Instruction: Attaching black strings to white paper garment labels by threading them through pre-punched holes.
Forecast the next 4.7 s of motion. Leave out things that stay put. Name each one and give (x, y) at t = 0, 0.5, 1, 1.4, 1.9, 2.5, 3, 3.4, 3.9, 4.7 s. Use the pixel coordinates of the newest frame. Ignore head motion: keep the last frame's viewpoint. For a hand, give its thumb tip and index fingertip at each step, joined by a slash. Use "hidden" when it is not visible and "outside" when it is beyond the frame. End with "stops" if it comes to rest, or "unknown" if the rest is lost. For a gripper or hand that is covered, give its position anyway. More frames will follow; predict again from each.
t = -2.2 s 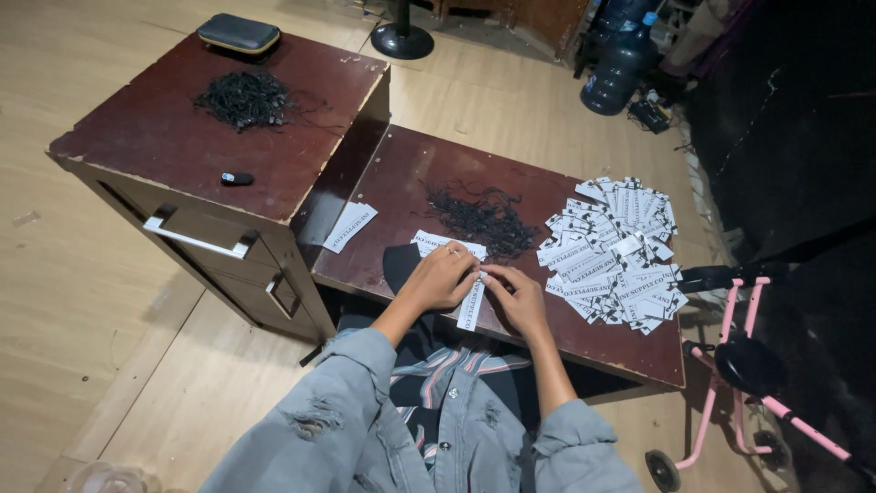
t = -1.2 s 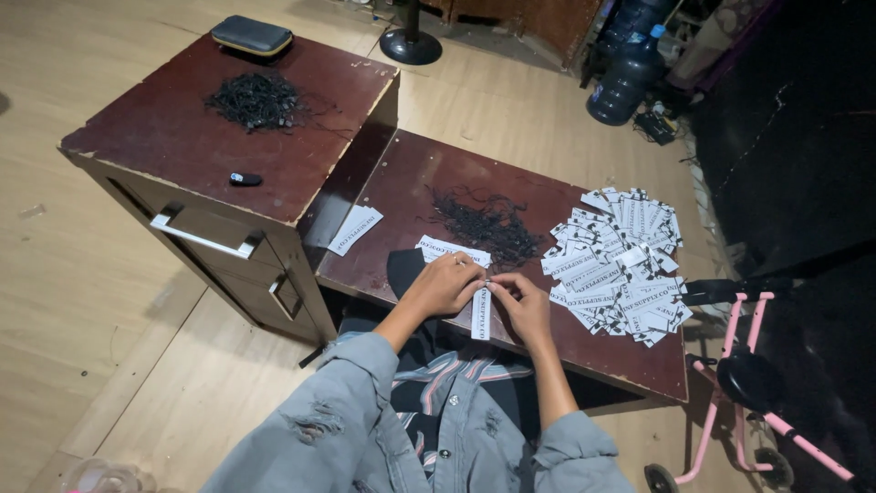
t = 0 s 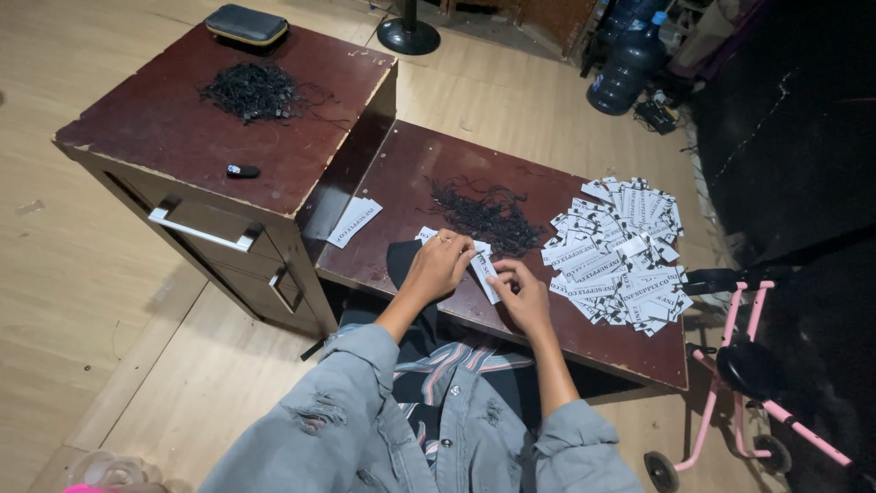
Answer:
white paper label with black string: (486, 277) (544, 256) (567, 254) stops
white paper label: hidden hidden hidden hidden hidden (463, 245) (470, 269) (468, 274) (467, 271) (458, 257)
left hand: (472, 254)/(471, 249) (476, 258)/(477, 239) (473, 258)/(473, 245) (474, 260)/(478, 242) (474, 261)/(483, 247) (476, 256)/(481, 237) (477, 278)/(490, 247) (462, 279)/(483, 260) (461, 275)/(477, 258) (448, 260)/(465, 241)
right hand: (488, 280)/(495, 267) (547, 262)/(558, 257) (563, 271)/(584, 262) (574, 267)/(577, 264) (494, 274)/(495, 265) (497, 273)/(502, 278) (499, 273)/(500, 269) (492, 278)/(495, 270) (501, 273)/(506, 266) (556, 270)/(558, 264)

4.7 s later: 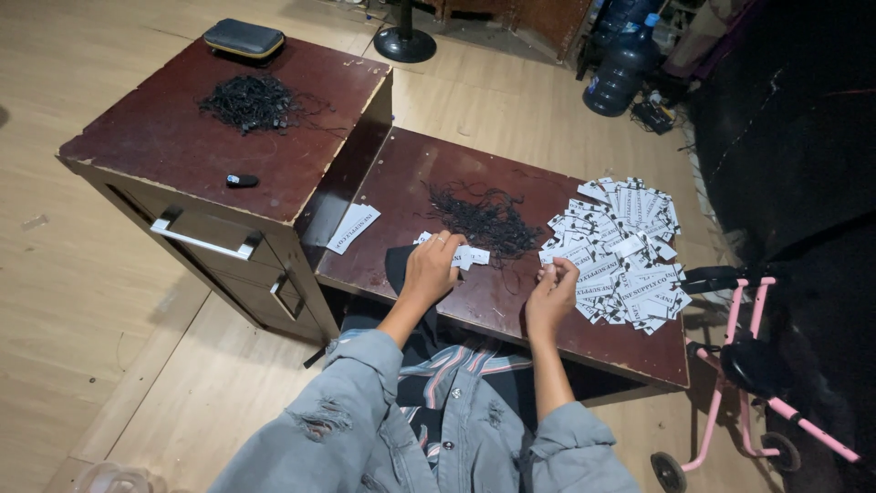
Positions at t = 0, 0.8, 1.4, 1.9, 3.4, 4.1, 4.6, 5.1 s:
white paper label: (456, 259) (466, 272) (468, 276) (468, 277) hidden hidden hidden hidden
left hand: (446, 262)/(462, 243) (456, 274)/(478, 255) (457, 278)/(480, 262) (456, 280)/(481, 262) (482, 271)/(484, 267) (481, 271)/(485, 267) (479, 278)/(489, 271) (475, 279)/(491, 269)
right hand: (553, 270)/(556, 263) (494, 284)/(484, 273) (494, 285)/(487, 274) (488, 285)/(487, 277) (496, 277)/(497, 275) (498, 275)/(499, 276) (495, 277)/(499, 279) (490, 280)/(491, 266)

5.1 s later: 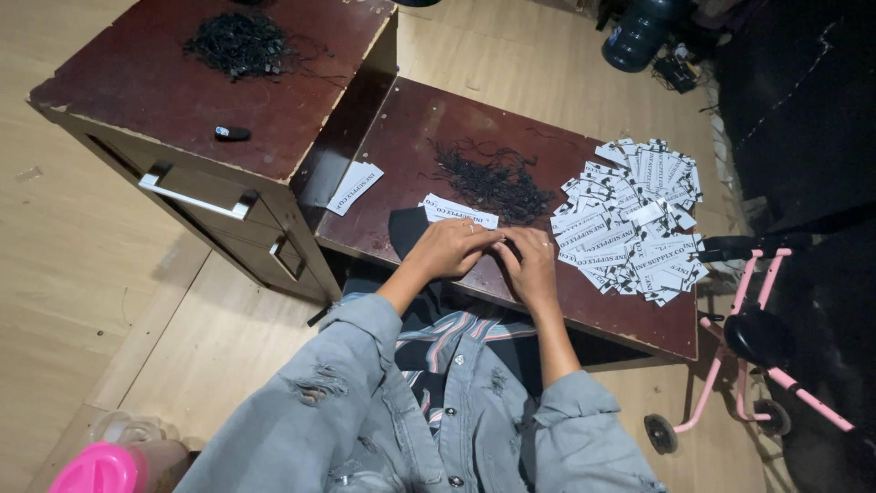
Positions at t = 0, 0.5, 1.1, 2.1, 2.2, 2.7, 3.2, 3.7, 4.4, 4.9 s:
left hand: (481, 246)/(498, 236) (485, 243)/(497, 232) (480, 242)/(493, 233) (481, 233)/(485, 221) (482, 234)/(486, 224) (484, 232)/(483, 227) (489, 242)/(494, 241) (482, 240)/(490, 235) (482, 228)/(485, 222) (488, 244)/(494, 239)
right hand: (497, 246)/(498, 232) (497, 245)/(502, 240) (516, 237)/(522, 239) (485, 255)/(489, 251) (486, 256)/(490, 253) (486, 256)/(491, 255) (502, 247)/(502, 248) (503, 250)/(499, 244) (486, 257)/(488, 253) (495, 253)/(496, 252)

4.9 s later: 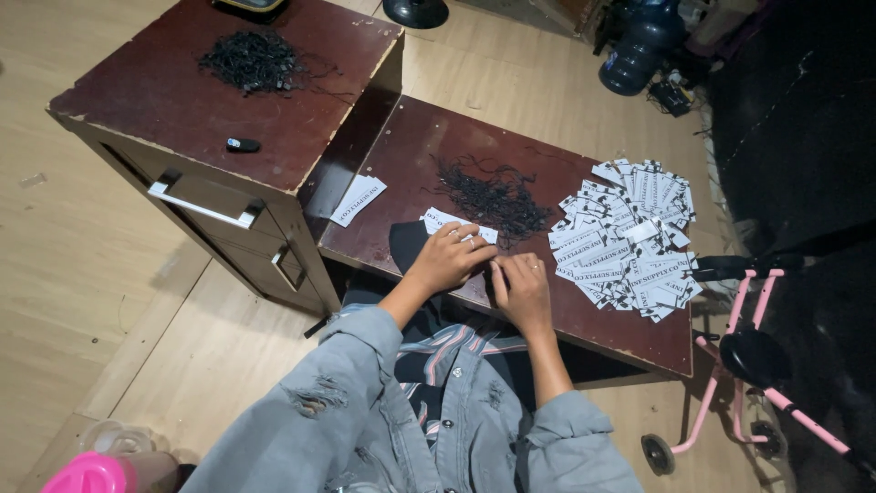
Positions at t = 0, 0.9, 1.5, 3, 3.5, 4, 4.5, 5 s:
white paper label: (485, 251) (489, 260) (489, 268) (487, 254) (481, 264) stops

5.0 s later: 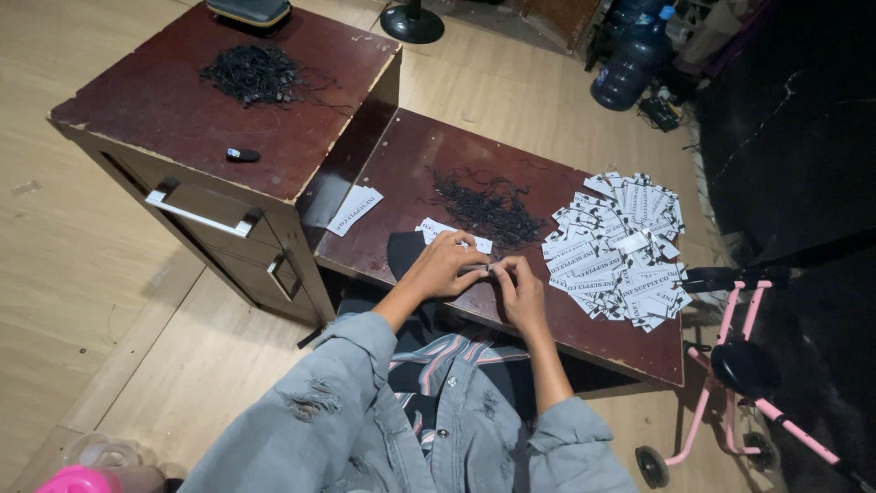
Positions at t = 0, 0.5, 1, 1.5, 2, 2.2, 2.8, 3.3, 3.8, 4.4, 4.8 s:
white paper label: (476, 271) (480, 286) (470, 292) (468, 297) (467, 293) (465, 291) (481, 276) (561, 257) (553, 254) (556, 264) (556, 264)
thin black string: (490, 267) (502, 268) (495, 274) (490, 271) (487, 267) (486, 268) (484, 250) hidden hidden hidden hidden
left hand: (482, 273)/(488, 264) (489, 276)/(488, 271) (490, 280)/(492, 262) (486, 273)/(491, 268) (480, 269)/(481, 265) (481, 267)/(481, 264) (474, 253)/(477, 245) (476, 259)/(478, 242) (471, 252)/(472, 235) (473, 253)/(475, 236) (480, 266)/(487, 253)
right hand: (496, 269)/(499, 268) (509, 266)/(522, 260) (500, 267)/(506, 262) (493, 270)/(502, 260) (494, 275)/(490, 273) (496, 277)/(495, 282) (481, 279)/(489, 281) (552, 266)/(567, 264) (564, 262)/(550, 266) (507, 264)/(513, 260) (497, 268)/(501, 270)

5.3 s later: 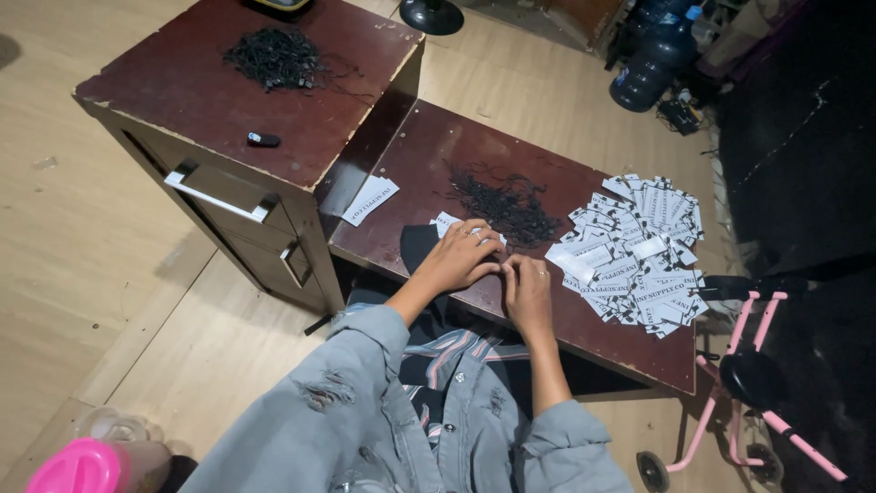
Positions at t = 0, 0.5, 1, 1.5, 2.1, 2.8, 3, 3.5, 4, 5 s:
white paper label: (469, 233) (474, 233) (468, 240) (466, 238) (472, 238) (477, 240) (479, 240) stops
left hand: (497, 269)/(498, 253) (494, 258)/(494, 254) (478, 231)/(484, 225) (463, 221)/(466, 221) (493, 257)/(492, 249) (491, 253)/(489, 250) (490, 257)/(492, 242) (493, 263)/(496, 239) (488, 234)/(466, 214) (492, 261)/(494, 238)
right hand: (506, 267)/(508, 267) (511, 267)/(512, 254) (544, 265)/(543, 253) (554, 265)/(556, 254) (492, 273)/(497, 256) (512, 265)/(513, 264) stops

